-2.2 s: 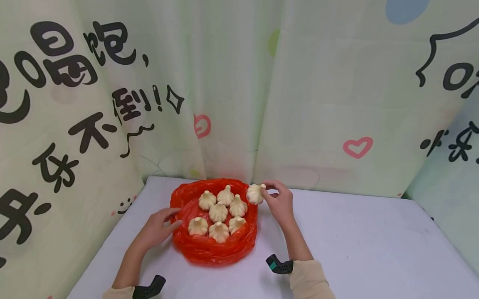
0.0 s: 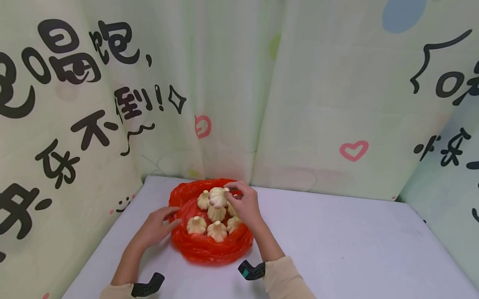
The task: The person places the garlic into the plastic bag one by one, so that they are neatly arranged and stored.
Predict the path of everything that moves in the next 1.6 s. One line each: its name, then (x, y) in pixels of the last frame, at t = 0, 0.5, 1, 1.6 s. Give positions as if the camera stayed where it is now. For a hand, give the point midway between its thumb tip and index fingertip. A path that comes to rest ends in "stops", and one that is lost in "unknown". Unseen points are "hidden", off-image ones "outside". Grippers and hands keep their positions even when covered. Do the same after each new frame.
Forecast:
white garlic bulb: (218, 198) (207, 199) (201, 200) hidden
right hand: (231, 189) (221, 189) (212, 191) unknown

